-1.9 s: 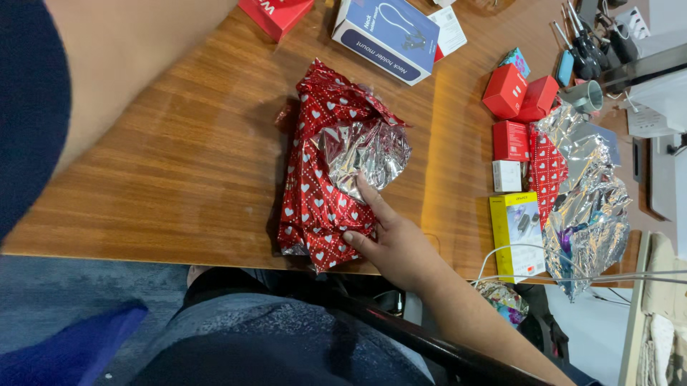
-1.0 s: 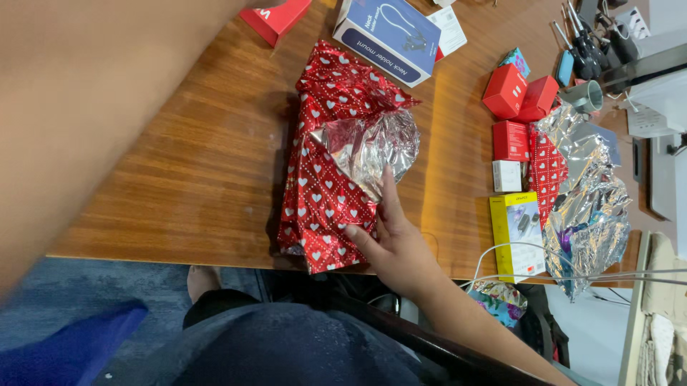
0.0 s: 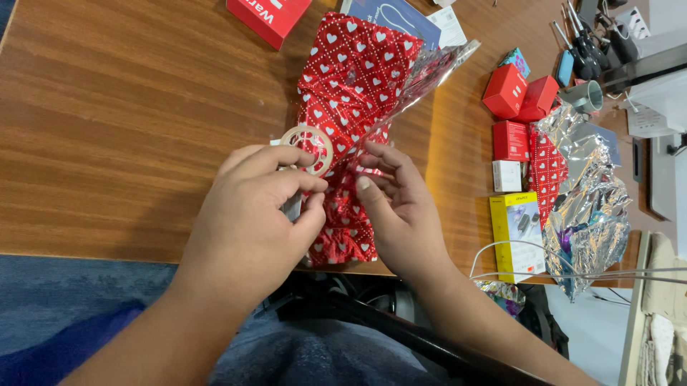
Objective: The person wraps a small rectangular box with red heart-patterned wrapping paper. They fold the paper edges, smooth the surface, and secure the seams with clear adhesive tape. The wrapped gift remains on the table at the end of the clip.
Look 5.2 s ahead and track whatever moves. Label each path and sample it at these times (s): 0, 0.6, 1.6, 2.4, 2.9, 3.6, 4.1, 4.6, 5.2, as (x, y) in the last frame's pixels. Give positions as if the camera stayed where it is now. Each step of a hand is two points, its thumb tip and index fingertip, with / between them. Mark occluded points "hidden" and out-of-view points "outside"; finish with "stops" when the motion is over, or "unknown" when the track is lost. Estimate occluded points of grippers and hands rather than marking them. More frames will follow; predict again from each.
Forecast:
roll of clear tape: (306, 151) (348, 167) (354, 163) (371, 138) (355, 150) (353, 153) (348, 169) (361, 176) (357, 175)
flat white cable box: (288, 204) (313, 203) (309, 183) (302, 217) (269, 203) (221, 182) stops
left hand: (318, 198)/(318, 185) (346, 206)/(344, 173) (217, 225)/(203, 208) (331, 176)/(313, 170) (306, 159)/(308, 115) (335, 170)/(335, 163) (332, 185)/(330, 186) (319, 167)/(313, 171) (318, 188)/(315, 183)
right hand: (363, 185)/(367, 151) (366, 172)/(345, 169) (366, 166)/(355, 169) (383, 141)/(369, 146) (368, 156)/(356, 156) (373, 154)/(351, 160) (369, 163)/(351, 149) stops

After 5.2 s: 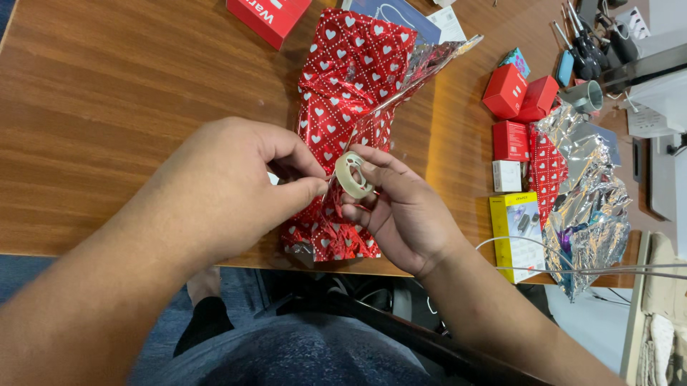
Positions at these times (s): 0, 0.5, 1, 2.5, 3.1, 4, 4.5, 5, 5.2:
roll of clear tape: (354, 176) (359, 169) (374, 165) (329, 192) (326, 166) (365, 145) (389, 139) (381, 188) (381, 189)
left hand: (315, 190)/(312, 185) (319, 166)/(310, 164) (339, 162)/(328, 162) (305, 193)/(291, 202) (285, 188)/(281, 187) (327, 190)/(298, 192) (357, 183)/(343, 185) (323, 186)/(312, 170) (316, 167)/(318, 151)
right hand: (370, 164)/(352, 151) (376, 159)/(359, 144) (383, 161)/(374, 152) (334, 190)/(357, 196) (335, 163)/(335, 170) (370, 140)/(350, 141) (391, 138)/(377, 137) (392, 182)/(391, 177) (388, 173)/(432, 128)

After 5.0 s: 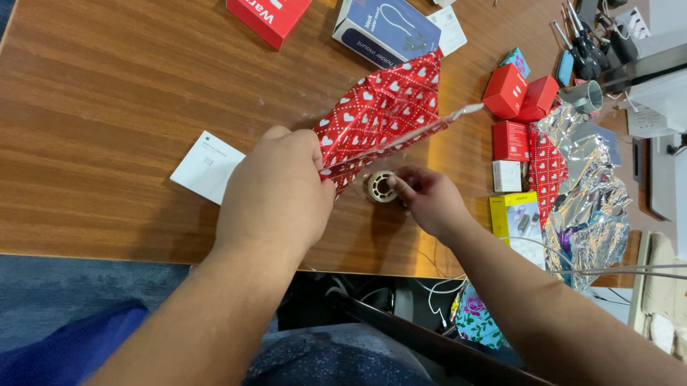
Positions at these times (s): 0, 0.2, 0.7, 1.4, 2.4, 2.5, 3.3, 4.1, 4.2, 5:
box in red heart-patterned wrapping paper: (343, 139) (345, 138) (345, 140) (342, 154) (335, 156) (331, 156) (322, 159) (317, 162) stops
left hand: (324, 184)/(314, 168) (318, 164)/(320, 149) (311, 156)/(317, 151) (306, 179)/(314, 166) (318, 181)/(303, 171) (312, 164)/(293, 167) (287, 151)/(273, 144) (230, 219)/(217, 200) (219, 205)/(213, 191) (209, 142)/(207, 150)
right hand: (392, 180)/(392, 176) (389, 171)/(434, 127) (416, 143)/(414, 131) (409, 129)/(412, 136) (377, 169)/(364, 127) (375, 168)/(366, 129) (374, 169)/(366, 131) (378, 168)/(366, 132) (378, 169)/(366, 132) (371, 173)/(360, 134)

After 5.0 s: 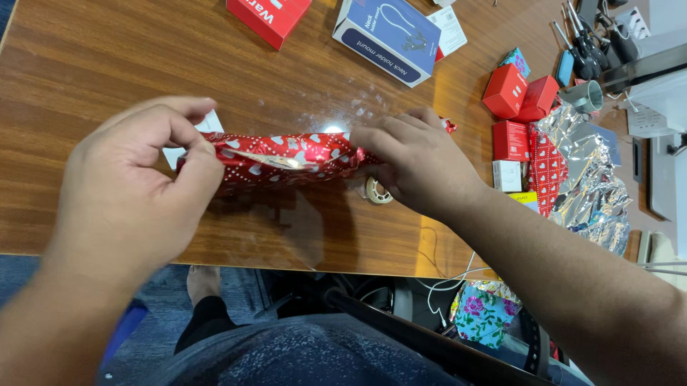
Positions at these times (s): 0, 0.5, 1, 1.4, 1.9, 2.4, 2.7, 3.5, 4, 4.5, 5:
box in red heart-patterned wrapping paper: (309, 159) (311, 161) (309, 172) (308, 180) (325, 175) (320, 187) (319, 186) (329, 183) (329, 180) (331, 181) (334, 184)
left hand: (203, 146)/(201, 153) (221, 157)/(220, 168) (219, 148)/(219, 162) (221, 153)/(215, 136) (292, 202)/(316, 156) (295, 227)/(324, 190) (294, 228)/(321, 191) (289, 224)/(320, 187) (289, 224)/(318, 187) (289, 229)/(320, 189) (291, 231)/(321, 193)
right hand: (367, 174)/(355, 136) (345, 195)/(369, 163) (348, 155)/(361, 149) (342, 155)/(360, 149) (344, 161)/(360, 150) (353, 174)/(376, 169) (357, 173)/(381, 159) (437, 149)/(432, 150) (445, 152)/(451, 146) (463, 144)/(456, 150) (442, 140)/(427, 137)

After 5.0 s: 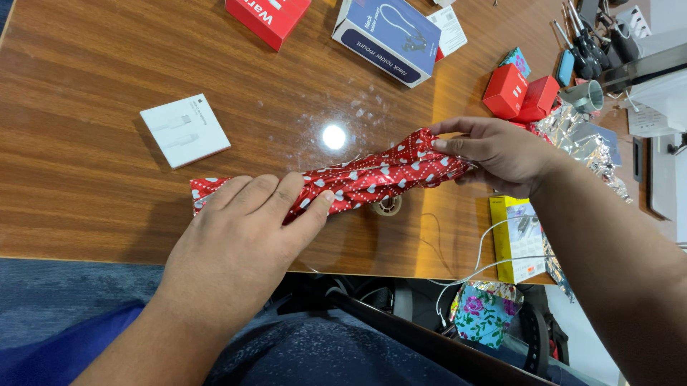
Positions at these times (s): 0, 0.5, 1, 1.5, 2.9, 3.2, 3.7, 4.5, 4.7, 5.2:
left hand: (293, 232)/(323, 195) (294, 232)/(323, 196) (292, 233)/(320, 194) (292, 228)/(319, 189) (293, 231)/(320, 192) (292, 229)/(320, 187) (293, 229)/(319, 187) (294, 231)/(319, 189) (292, 229)/(319, 187) (298, 225)/(318, 173)
right hand: (443, 142)/(428, 138) (458, 129)/(459, 147) (458, 141)/(449, 138) (471, 130)/(460, 121) (450, 139)/(440, 137) (426, 135)/(426, 129) (416, 167)/(419, 127) (408, 163)/(384, 157) (386, 199)/(386, 157) (380, 200)/(364, 155)

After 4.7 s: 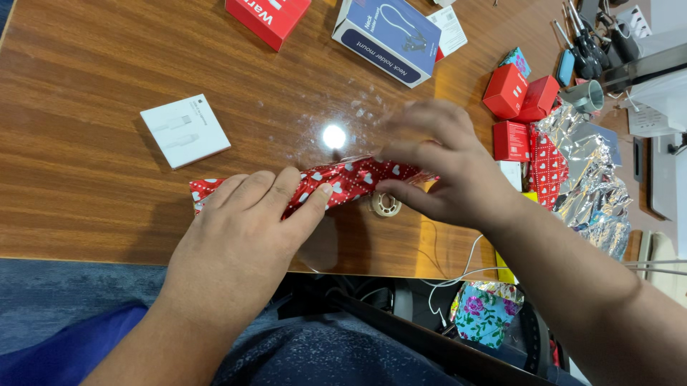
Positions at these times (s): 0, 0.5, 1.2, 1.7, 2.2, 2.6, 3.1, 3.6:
roll of clear tape: (386, 202) (386, 202) (386, 202) (379, 210) (387, 226) (384, 234) (421, 212) (391, 177)
left hand: (293, 227)/(321, 185) (299, 223)/(319, 171) (307, 211)/(312, 161) (300, 215)/(311, 162) (306, 213)/(312, 164) (313, 214)/(312, 165) (311, 216)/(313, 170) (305, 217)/(371, 147)
right hand: (387, 197)/(387, 155) (381, 199)/(365, 153) (408, 192)/(420, 176) (395, 208)/(427, 172) (394, 219)/(408, 198) (388, 234)/(393, 219) (436, 213)/(442, 196) (407, 176)/(415, 157)

